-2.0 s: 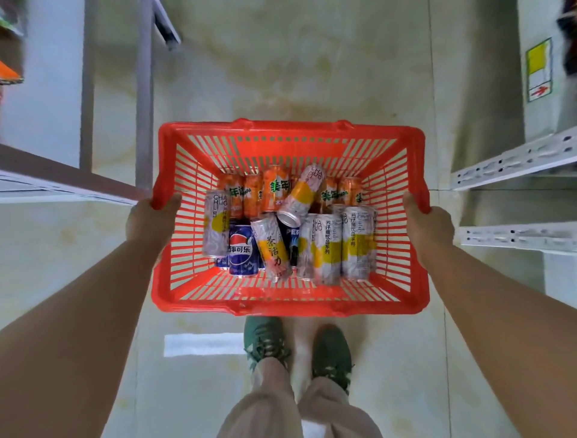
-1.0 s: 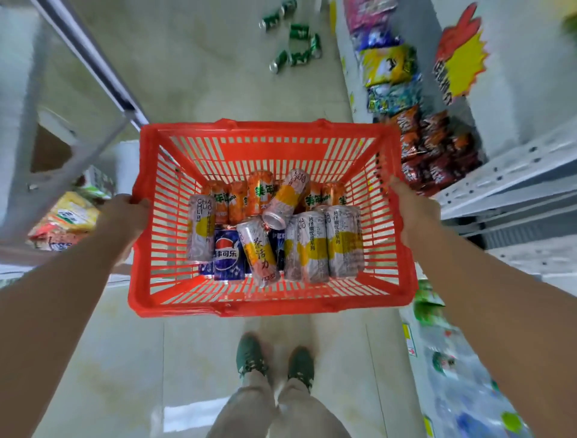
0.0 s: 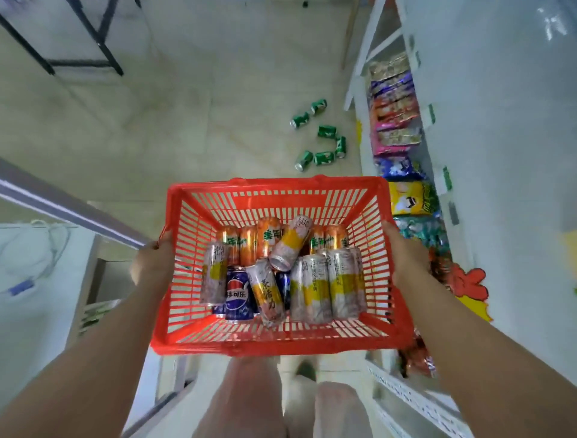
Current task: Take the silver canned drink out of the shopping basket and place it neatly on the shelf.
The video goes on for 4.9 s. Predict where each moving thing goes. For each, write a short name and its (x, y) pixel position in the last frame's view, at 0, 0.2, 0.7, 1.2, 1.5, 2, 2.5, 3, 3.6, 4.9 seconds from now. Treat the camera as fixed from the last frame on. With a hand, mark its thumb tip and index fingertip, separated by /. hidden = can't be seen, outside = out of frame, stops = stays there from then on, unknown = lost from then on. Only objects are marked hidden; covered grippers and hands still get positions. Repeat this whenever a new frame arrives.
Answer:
red shopping basket: (281, 267) (275, 203) (254, 91) (244, 27) outside outside outside (296, 13) (268, 112) (286, 188)
left hand: (167, 229)/(164, 246) (171, 168)/(172, 189) (169, 52)/(171, 82) outside/(176, 15) outside outside outside outside (325, 94)/(319, 97) (332, 176)/(335, 172)
right hand: (383, 220)/(388, 243) (368, 154)/(370, 184) (337, 54)/(340, 82) (318, 4)/(316, 23) outside outside outside/(319, 23) (294, 51)/(283, 62) (237, 152)/(233, 151) (257, 220)/(244, 222)

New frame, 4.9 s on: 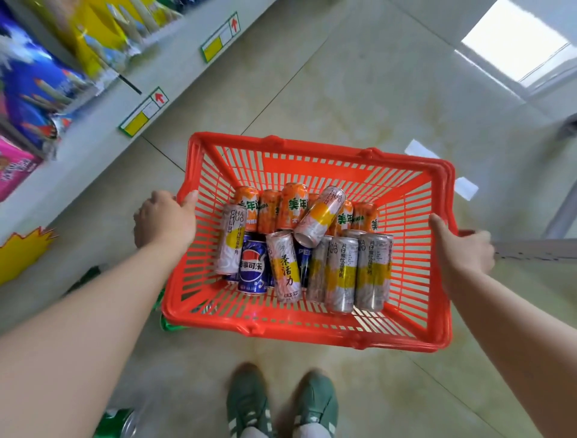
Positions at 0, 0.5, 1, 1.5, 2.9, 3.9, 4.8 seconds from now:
silver and yellow can: (284, 266) (284, 266) (282, 265) (262, 232) hidden hidden hidden
silver and yellow can: (320, 217) (320, 217) (318, 216) (347, 199) hidden hidden hidden
left hand: (187, 187)/(167, 200) (288, 239)/(263, 220) (296, 246)/(267, 233) (276, 223)/(255, 200) unknown
right hand: (435, 214)/(453, 236) (327, 197)/(339, 220) (303, 202)/(323, 212) (333, 185)/(342, 198) unknown

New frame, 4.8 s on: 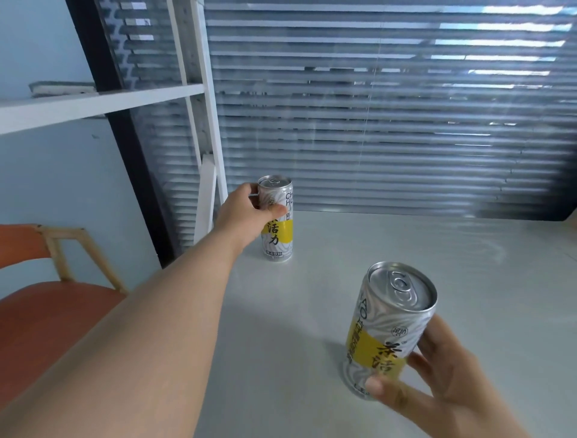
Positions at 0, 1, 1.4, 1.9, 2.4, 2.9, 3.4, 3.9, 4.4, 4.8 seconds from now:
silver and yellow can: (386, 332) (344, 224) (340, 221) (340, 220) (342, 215) stops
left hand: (289, 209)/(269, 193) (285, 209)/(271, 193) (284, 210)/(270, 194) (286, 212)/(270, 192) (276, 190)/(255, 190) (474, 328)/(473, 366) outside outside unknown
right hand: (376, 418)/(368, 301) (331, 248)/(341, 225) (326, 243)/(336, 223) (328, 244)/(338, 221) (369, 225)/(384, 223) outside unknown

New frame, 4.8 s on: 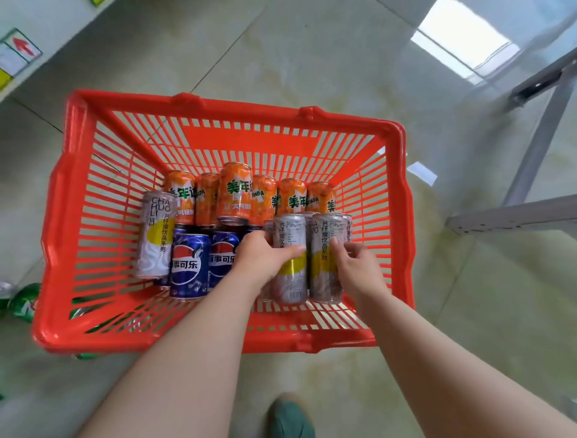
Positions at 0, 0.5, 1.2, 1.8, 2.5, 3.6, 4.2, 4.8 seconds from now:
silver and yellow can: (289, 258) (269, 250) hidden hidden hidden hidden hidden hidden
left hand: (303, 244)/(284, 241) (284, 228)/(265, 228) unknown
right hand: (330, 235)/(337, 244) (313, 264)/(325, 254) unknown

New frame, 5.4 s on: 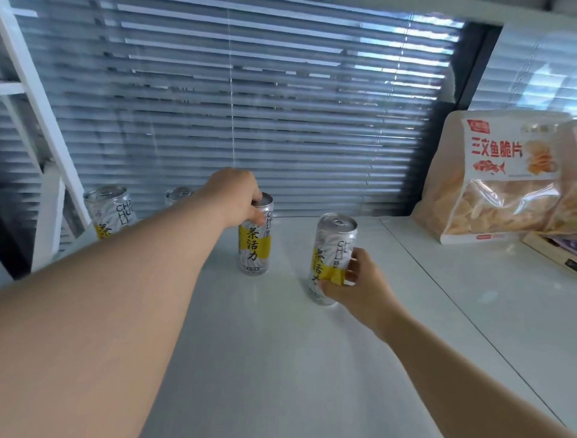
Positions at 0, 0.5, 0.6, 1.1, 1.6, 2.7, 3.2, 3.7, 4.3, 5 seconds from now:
silver and yellow can: (331, 258) (325, 246) (322, 242) (308, 229) stops
left hand: (266, 220)/(256, 204) (268, 218)/(260, 196) (268, 217)/(260, 193) (270, 213)/(260, 189) (268, 214)/(259, 185) (266, 239)/(261, 174) (229, 256)/(229, 256) (258, 425)/outside outside outside
right hand: (321, 287)/(335, 257) (298, 272)/(330, 247) (300, 270)/(326, 246) (292, 256)/(312, 238) (293, 252)/(310, 242) (291, 259)/(333, 233) (332, 257)/(331, 262) (420, 395)/(379, 395) outside outside

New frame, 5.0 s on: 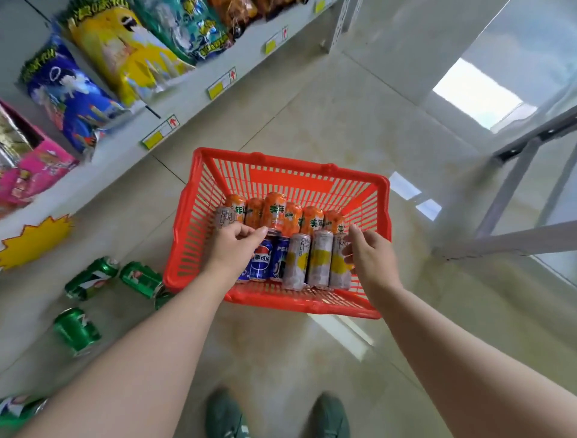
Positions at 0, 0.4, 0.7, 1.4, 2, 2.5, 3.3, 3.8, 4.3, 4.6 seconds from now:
silver and yellow can: (297, 261) (297, 261) (298, 263) (262, 257) (118, 229) hidden hidden hidden hidden hidden
silver and yellow can: (320, 259) (320, 259) (320, 259) (308, 258) (241, 206) hidden hidden hidden hidden hidden
left hand: (265, 226)/(260, 240) (303, 250)/(289, 251) (311, 259)/(287, 251) (274, 252)/(257, 243) (136, 217)/(117, 203) unknown
right hand: (353, 222)/(343, 244) (332, 248)/(328, 260) (332, 252)/(327, 257) (302, 250)/(313, 259) (236, 207)/(244, 196) unknown

